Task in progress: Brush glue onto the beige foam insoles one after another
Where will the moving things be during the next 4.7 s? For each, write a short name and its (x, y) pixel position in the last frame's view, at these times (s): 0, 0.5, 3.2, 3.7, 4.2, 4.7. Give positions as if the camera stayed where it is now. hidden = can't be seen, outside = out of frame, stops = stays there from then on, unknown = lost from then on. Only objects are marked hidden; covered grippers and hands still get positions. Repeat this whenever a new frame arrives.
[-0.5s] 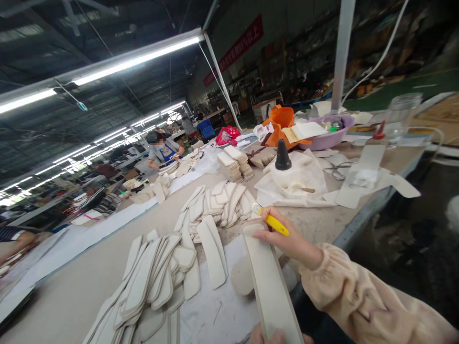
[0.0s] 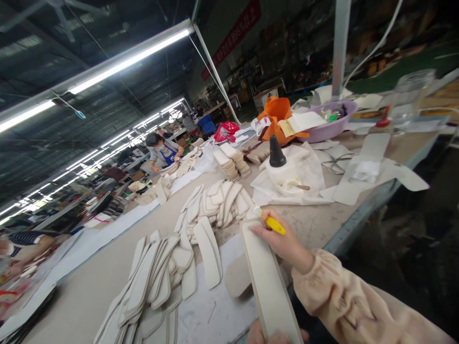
yellow-handled glue brush: (271, 223) (275, 223) hidden (288, 242) (328, 211) (300, 180)
beige foam insole: (271, 284) (273, 290) (236, 296) (130, 292) (143, 270) (143, 270)

